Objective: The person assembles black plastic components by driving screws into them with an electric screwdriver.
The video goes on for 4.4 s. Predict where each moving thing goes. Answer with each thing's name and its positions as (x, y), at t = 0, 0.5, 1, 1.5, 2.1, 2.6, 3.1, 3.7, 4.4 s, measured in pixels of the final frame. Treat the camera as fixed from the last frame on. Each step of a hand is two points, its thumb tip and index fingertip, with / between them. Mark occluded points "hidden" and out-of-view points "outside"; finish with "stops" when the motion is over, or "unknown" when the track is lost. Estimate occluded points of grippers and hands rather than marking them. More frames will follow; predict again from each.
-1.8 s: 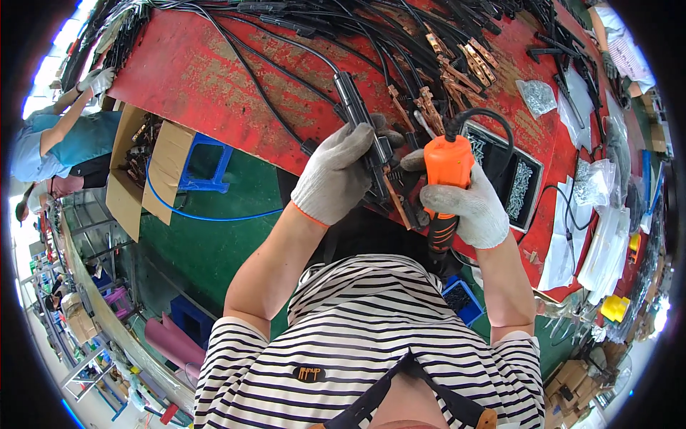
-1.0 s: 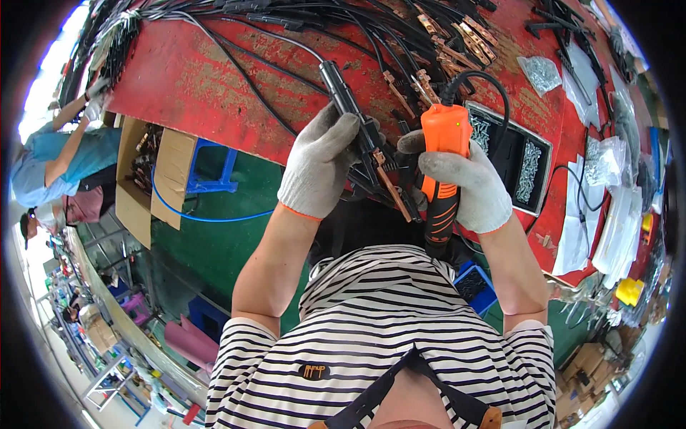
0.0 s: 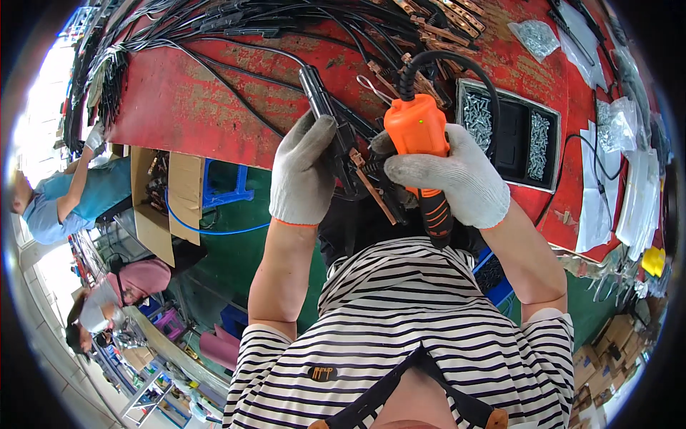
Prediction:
orange and black electric screwdriver: (423, 159) (433, 159) (439, 140) (433, 128) (380, 139) (395, 89) (390, 85) (381, 111) (381, 111)
black electrode holder with cable: (338, 134) (348, 129) (371, 124) (333, 109) (345, 117) (359, 112) (353, 107) (327, 105) (337, 95)
left hand: (321, 118)/(341, 113) (342, 119)/(354, 110) (374, 128)/(393, 127) (346, 133)/(347, 135) (369, 173)/(375, 171) (389, 191)/(353, 158) (378, 190)/(352, 156) (312, 165)/(349, 156) (341, 149)/(359, 151)
right hand: (390, 164)/(386, 155) (400, 148)/(392, 143) (408, 117)/(399, 114) (398, 114)/(388, 97) (362, 135)/(333, 105) (360, 62)/(347, 42) (360, 66)/(352, 52) (351, 96)/(355, 87) (339, 126)/(353, 86)

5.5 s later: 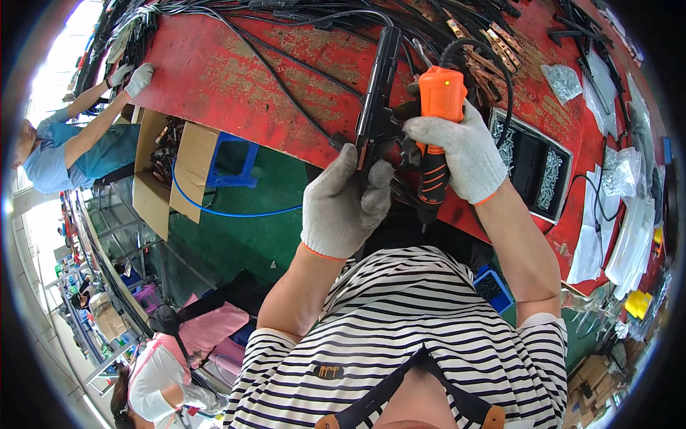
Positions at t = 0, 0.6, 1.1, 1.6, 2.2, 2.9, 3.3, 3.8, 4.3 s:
orange and black electric screwdriver: (437, 137) (425, 117) (438, 87) (435, 87) (443, 121) (446, 114) (481, 109) (622, 197) (618, 223)
black electrode holder with cable: (377, 99) (389, 108) (397, 101) (397, 95) (395, 82) (395, 76) (400, 80) (413, 89) (418, 83)
left hand: (335, 142)/(383, 140) (392, 144)/(386, 140) (402, 167)/(367, 133) (401, 170)/(397, 151) (409, 166)/(406, 144) (417, 164)/(413, 142) (412, 159)/(412, 147) (414, 145)/(417, 148) (413, 136)/(416, 133)
right hand: (413, 125)/(415, 100) (404, 101)/(390, 68) (416, 68)/(407, 41) (413, 67)/(401, 44) (415, 125)/(413, 99) (423, 120)/(415, 90) (465, 99)/(453, 66) (657, 199)/(654, 176) (638, 229)/(645, 214)

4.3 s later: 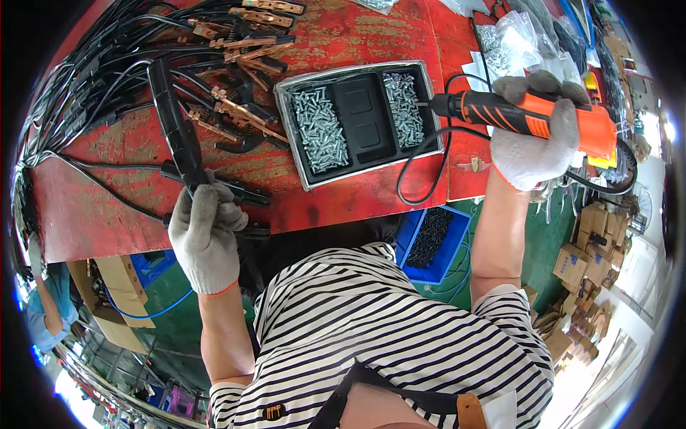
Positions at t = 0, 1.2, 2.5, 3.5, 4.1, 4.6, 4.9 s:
orange and black electric screwdriver: (527, 116) (520, 106) (515, 100) (524, 104) (439, 107) (212, 221) (215, 216)
black electrode holder with cable: (178, 131) (182, 131) (186, 138) (189, 133) (196, 144) stops
left hand: (201, 188)/(210, 175) (202, 189)/(211, 181) (210, 195)/(219, 181) (211, 190)/(220, 176) (229, 200)/(236, 188) stops
right hand: (565, 112)/(567, 85) (545, 91)/(553, 76) (531, 79)/(536, 61) (551, 82)/(560, 66) (657, 145)/(613, 56) outside/(49, 117) (167, 343)/(112, 62)

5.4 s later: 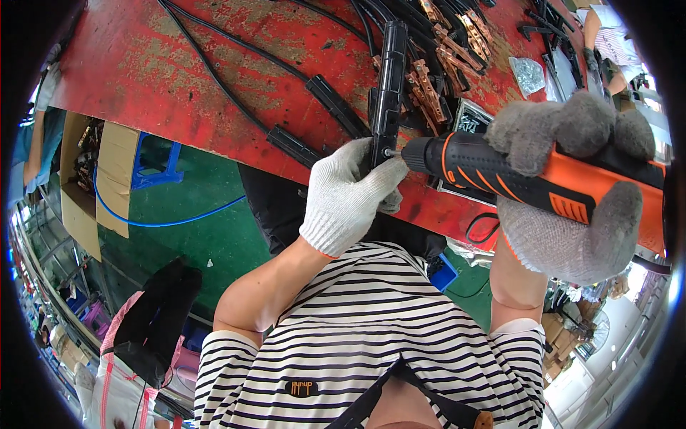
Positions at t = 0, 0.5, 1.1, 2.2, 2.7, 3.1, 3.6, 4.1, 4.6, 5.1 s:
orange and black electric screwdriver: (536, 180) (529, 167) (585, 192) (566, 182) (570, 187) (565, 180) (545, 157) (538, 150) stops
left hand: (398, 161)/(393, 160) (393, 157)/(391, 152) (381, 132)/(391, 153) (398, 148)/(388, 146) (398, 152)/(388, 159) (402, 161)/(392, 165) (399, 166)/(388, 167) (403, 164)/(395, 165) (402, 165)/(394, 165) (401, 166)/(386, 169)
right hand: (625, 214)/(615, 125) (609, 218)/(603, 132) (624, 217)/(626, 172) (585, 178)/(593, 156) (605, 199)/(607, 168) (635, 228)/(636, 183) (643, 198)/(631, 134) (647, 193)/(623, 118) (652, 203)/(621, 123) (661, 191)/(613, 100)

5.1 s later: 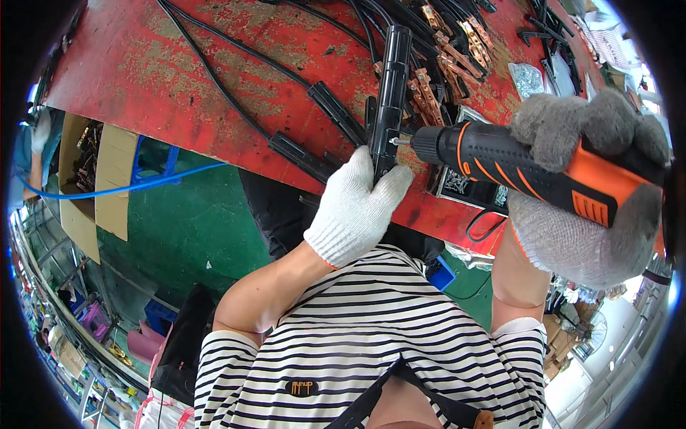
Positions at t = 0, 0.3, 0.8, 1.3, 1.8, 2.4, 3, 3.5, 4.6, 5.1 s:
orange and black electric screwdriver: (538, 168) (538, 172) (544, 170) (546, 172) (554, 171) (573, 175) (580, 201) (578, 196) (458, 105) (472, 167)
black electrode holder with cable: (390, 103) (392, 106) (386, 102) (379, 105) (371, 104) (375, 123) (354, 145) stops
black electrode holder with cable: hidden hidden hidden hidden hidden hidden hidden hidden outside (306, 46)
left hand: (403, 173)/(388, 176) (400, 172)/(384, 176) (400, 172)/(381, 173) (398, 175)/(381, 172) (396, 175)/(378, 173) (431, 214)/(428, 210) (378, 191)/(382, 136) (375, 112)/(379, 80) outside outside/(307, 10)
right hand: (656, 208)/(614, 120) (638, 136)/(581, 62) (636, 187)/(598, 106) (626, 185)/(602, 117) (620, 179)/(606, 114) (640, 217)/(643, 171) (612, 217)/(619, 180) (601, 201)/(604, 165) (432, 113)/(429, 93) (462, 183)/(414, 141)

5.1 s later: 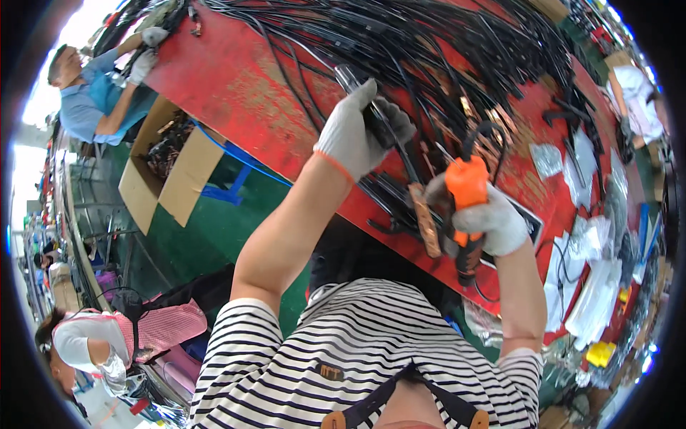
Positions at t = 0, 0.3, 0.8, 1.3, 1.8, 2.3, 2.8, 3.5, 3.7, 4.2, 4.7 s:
orange and black electric screwdriver: (468, 212) (466, 236) (456, 239) (444, 225) (427, 210) (431, 201) (428, 200) (430, 158) (426, 153) (423, 155) (423, 157)
black electrode holder with cable: (377, 123) (395, 163) (395, 186) (404, 175) (404, 162) (397, 161) (393, 158) (392, 160) (387, 162) (380, 156) (389, 163)
left hand: (369, 82)/(381, 99) (387, 109)/(398, 135) (391, 151)/(400, 164) (412, 181)/(414, 183) (390, 180)/(392, 170) (403, 216)/(396, 208) (398, 224)/(397, 204) (393, 226)/(369, 194) (388, 225)/(359, 189) (374, 213)/(353, 186) (379, 214)/(386, 203)
right hand: (459, 221)/(434, 194) (461, 222)/(436, 201) (447, 239)/(416, 213) (441, 196)/(427, 189) (413, 197)/(403, 180) (419, 191)/(403, 152) (408, 209)/(399, 161) (417, 131)/(409, 95) (412, 128)/(406, 100) (407, 127)/(402, 114) (403, 136)/(406, 120)

